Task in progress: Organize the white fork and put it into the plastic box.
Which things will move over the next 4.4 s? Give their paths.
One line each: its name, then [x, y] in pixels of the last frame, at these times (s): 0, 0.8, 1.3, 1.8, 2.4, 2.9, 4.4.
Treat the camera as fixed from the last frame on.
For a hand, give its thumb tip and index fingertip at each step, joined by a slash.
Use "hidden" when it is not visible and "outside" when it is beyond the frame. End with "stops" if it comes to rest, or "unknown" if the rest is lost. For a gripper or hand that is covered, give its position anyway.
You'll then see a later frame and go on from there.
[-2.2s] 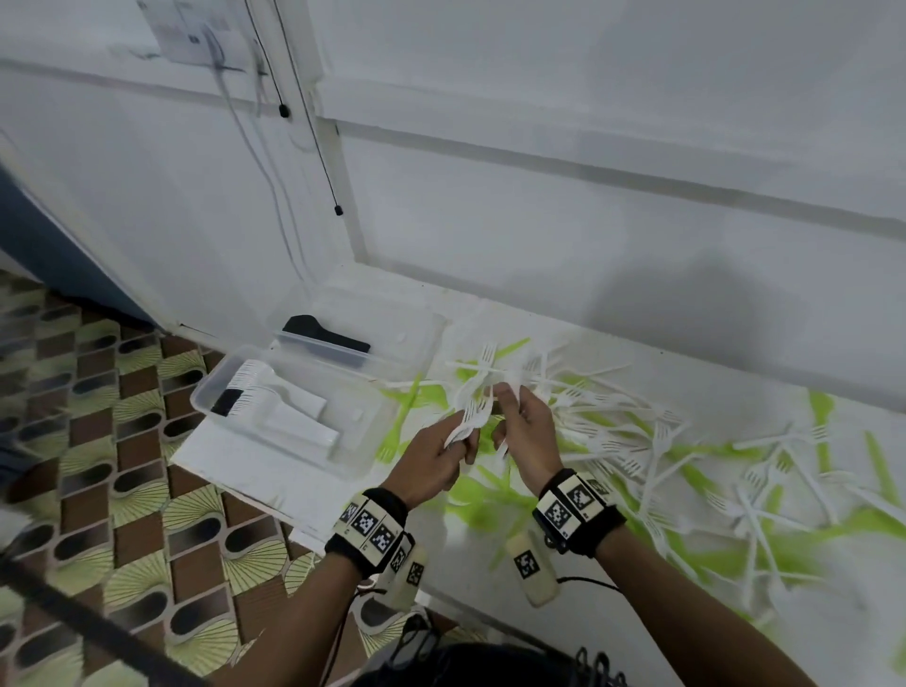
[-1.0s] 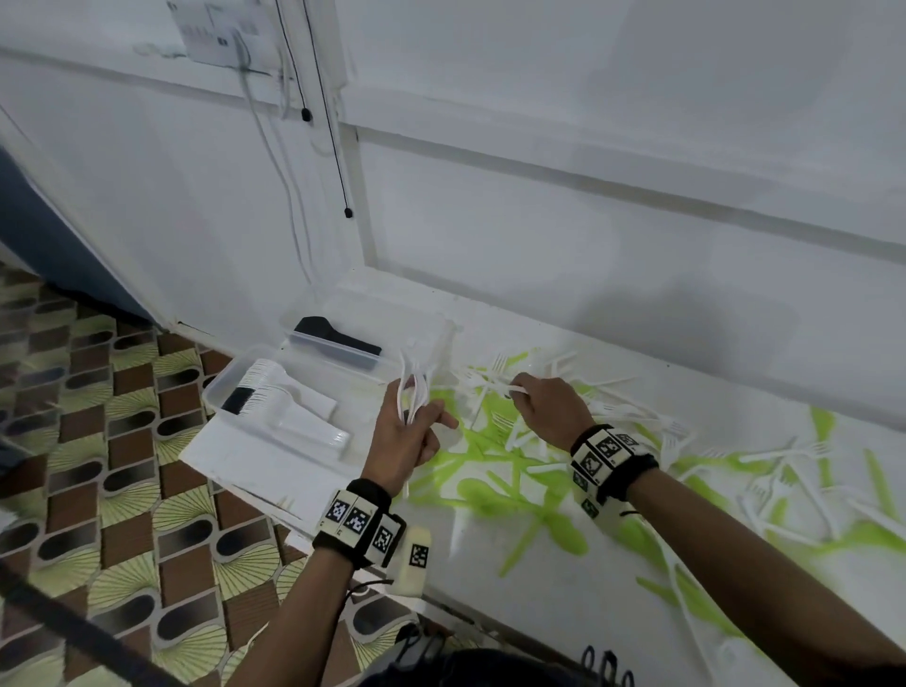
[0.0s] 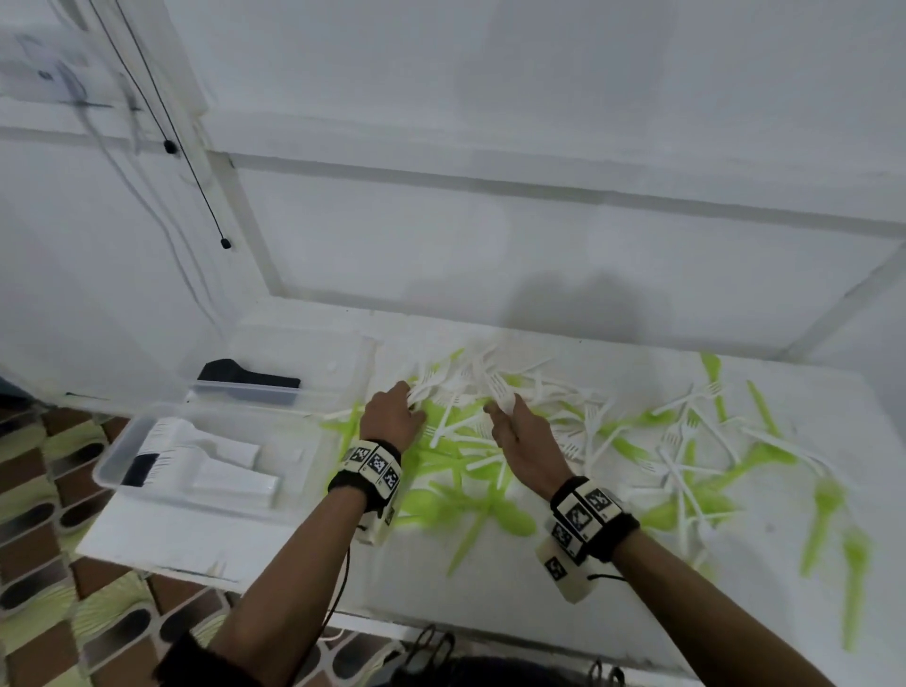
bunch of white plastic forks: [422, 388] [361, 434] [308, 430] [301, 428] [349, 405] [399, 376] [363, 389]
bunch of white plastic forks: [500, 392] [421, 374] [386, 377] [391, 361] [414, 353] [489, 361] [460, 382]
left hand: [423, 413]/[406, 401] [364, 456]/[361, 465] [332, 444]/[328, 450] [316, 443]/[332, 445] [352, 424]/[368, 430] [385, 399]/[388, 393] [398, 423]/[371, 419]
right hand: [494, 407]/[493, 411] [413, 385]/[417, 370] [391, 387]/[393, 367] [378, 372]/[389, 381] [407, 362]/[407, 371] [483, 379]/[473, 379] [461, 406]/[467, 394]

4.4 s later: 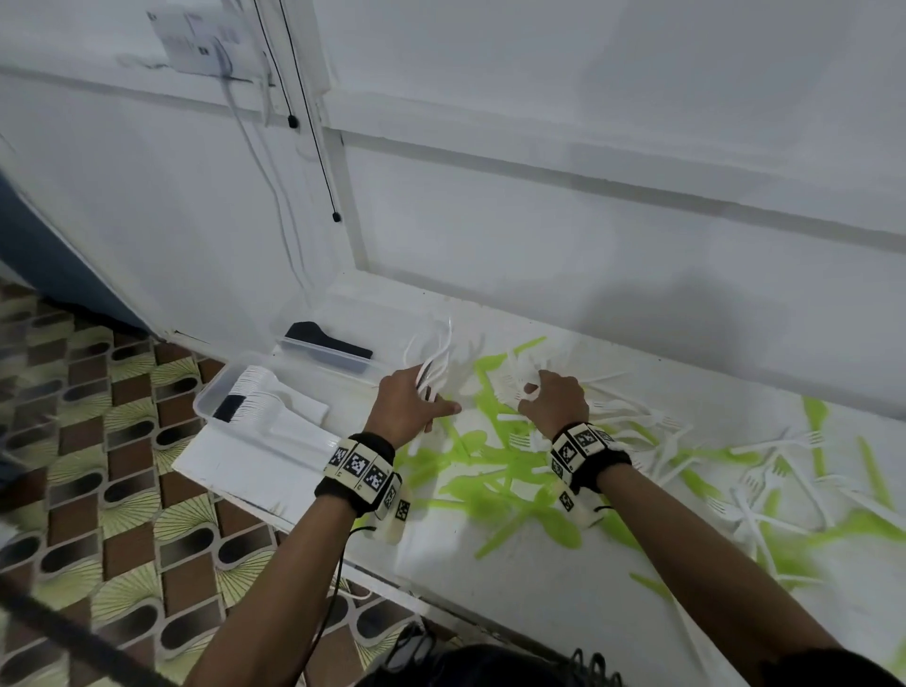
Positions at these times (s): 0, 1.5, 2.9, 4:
bunch of white plastic forks: [432, 371] [500, 381] [488, 371] [464, 378]
bunch of white plastic forks: [525, 381] [551, 393] [579, 395] [561, 374]
left hand: [460, 410]/[435, 401] [530, 392]/[520, 410] [501, 396]/[504, 391] [485, 377]/[482, 403]
right hand: [522, 405]/[530, 394] [548, 406]/[554, 431] [554, 396]/[551, 411] [541, 377]/[552, 396]

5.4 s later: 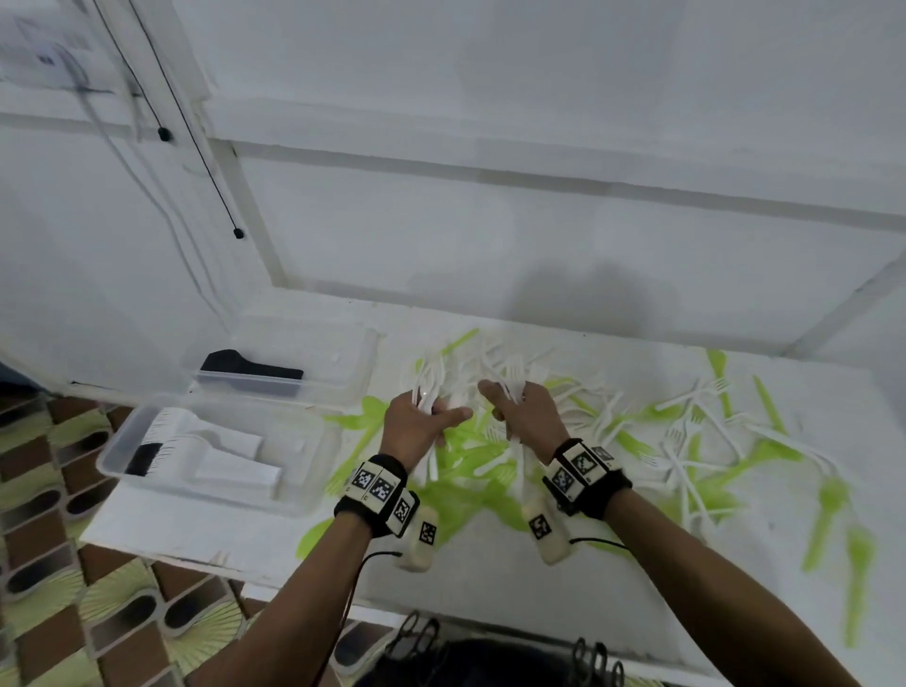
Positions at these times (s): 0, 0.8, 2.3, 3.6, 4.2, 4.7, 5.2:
bunch of white plastic forks: [429, 388] [484, 408] [461, 425] [388, 407] [398, 413] [421, 373] [460, 353]
bunch of white plastic forks: [512, 382] [548, 390] [542, 392] [469, 395] [462, 425] [509, 419] [560, 413]
left hand: [470, 412]/[446, 420] [514, 436]/[491, 439] [457, 441]/[453, 437] [389, 442]/[397, 449] [399, 447]/[409, 447] [430, 379]/[436, 393] [452, 371]/[446, 362]
right hand: [480, 380]/[496, 410] [522, 392]/[522, 412] [526, 399]/[537, 409] [450, 414]/[452, 420] [453, 465]/[469, 445] [499, 432]/[510, 438] [546, 430]/[551, 433]

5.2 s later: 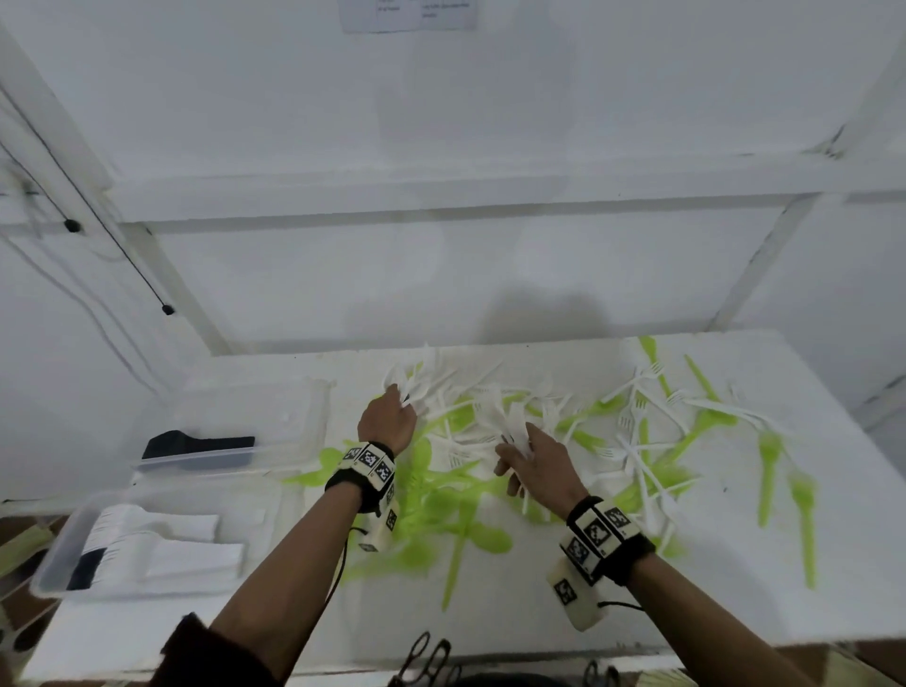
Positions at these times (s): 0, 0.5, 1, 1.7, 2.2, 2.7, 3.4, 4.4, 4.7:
bunch of white plastic forks: [409, 387] [414, 393] [401, 404] [370, 445] [340, 453] [367, 441] [349, 410] [406, 392] [458, 394]
bunch of white plastic forks: [511, 426] [528, 420] [500, 428] [442, 389] [439, 399] [423, 470] [437, 388] [491, 313] [542, 337]
left hand: [405, 406]/[398, 399] [415, 419]/[397, 412] [382, 437]/[380, 423] [369, 485]/[360, 444] [381, 485]/[351, 477] [389, 489]/[368, 478] [370, 424]/[371, 424] [420, 416]/[420, 419] [457, 411]/[447, 410]
right hand: [501, 446]/[506, 448] [508, 438]/[505, 433] [484, 444]/[491, 449] [420, 424]/[444, 426] [411, 433]/[432, 432] [433, 501]/[443, 498] [440, 409]/[441, 397] [471, 328]/[472, 339] [529, 349]/[522, 365]

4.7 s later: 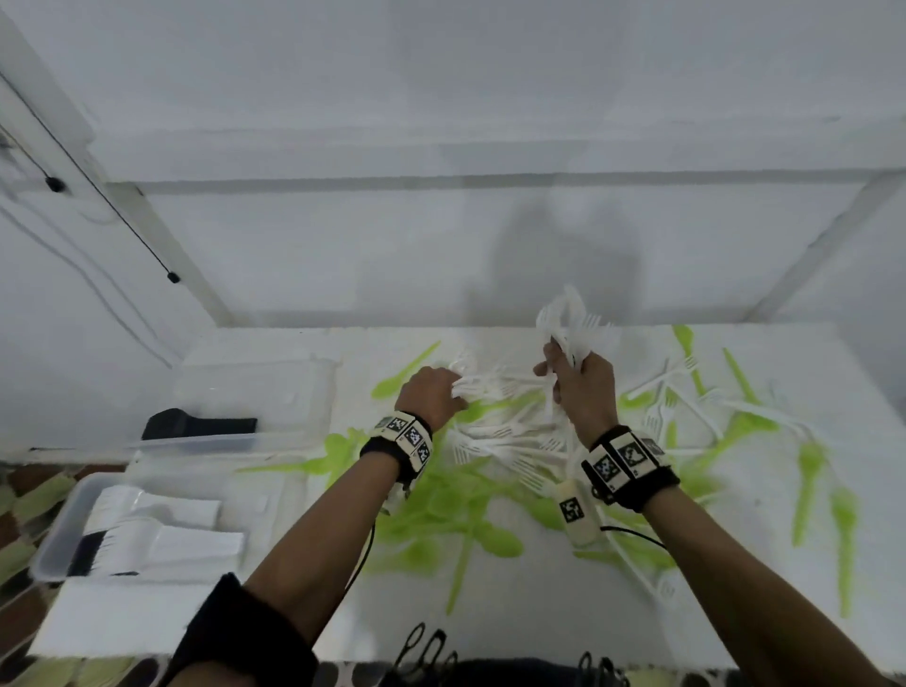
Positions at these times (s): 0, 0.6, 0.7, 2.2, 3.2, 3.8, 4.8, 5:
bunch of white plastic forks: [471, 384] [453, 403] [444, 417] [327, 457] [396, 411] [402, 399] [380, 414] [385, 414]
bunch of white plastic forks: [569, 330] [555, 355] [531, 360] [439, 401] [529, 387] [511, 394] [477, 402] [467, 409]
left hand: [470, 403]/[459, 400] [445, 418]/[434, 416] [441, 430]/[427, 428] [357, 459]/[357, 472] [414, 414]/[417, 431] [422, 397]/[424, 390] [406, 413]/[411, 402] [406, 412]/[411, 403]
right hand: [553, 344]/[544, 360] [542, 377]/[523, 375] [527, 385]/[507, 384] [453, 410]/[441, 398] [501, 414]/[509, 420] [482, 408]/[487, 421] [454, 416]/[453, 421] [448, 418]/[443, 432]

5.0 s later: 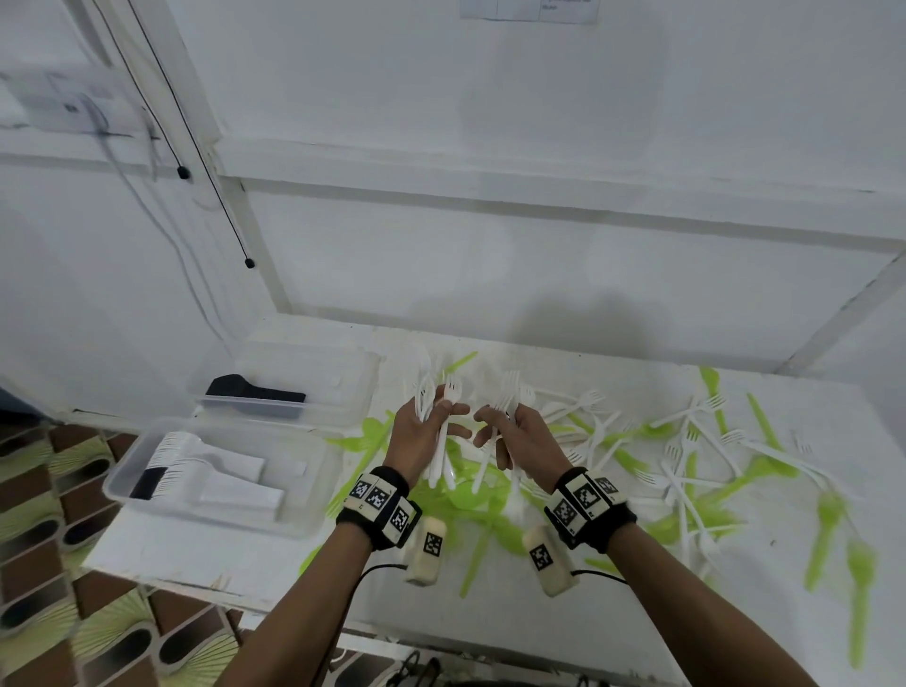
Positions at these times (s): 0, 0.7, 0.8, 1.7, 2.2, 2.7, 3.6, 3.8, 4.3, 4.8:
bunch of white plastic forks: [428, 399] [416, 392] [411, 389] [437, 392] [421, 376] [416, 379] [418, 374] [431, 377] [452, 408] [436, 390]
bunch of white plastic forks: [503, 405] [488, 417] [486, 413] [480, 404] [459, 411] [454, 412] [493, 379] [493, 367] [515, 381] [514, 387]
left hand: [447, 400]/[452, 393] [447, 395]/[451, 402] [441, 391]/[443, 397] [455, 395]/[454, 416] [442, 378]/[437, 399] [450, 386]/[442, 403] [443, 379]/[443, 377] [455, 382]/[459, 374] [475, 401]/[478, 393] [454, 394]/[461, 403]
right hand: [485, 410]/[477, 423] [464, 426]/[456, 433] [469, 422]/[458, 424] [467, 431]/[471, 392] [454, 439]/[442, 384] [450, 441]/[437, 385] [461, 385]/[466, 401] [472, 371]/[473, 386] [484, 379]/[478, 395] [495, 402]/[486, 387]

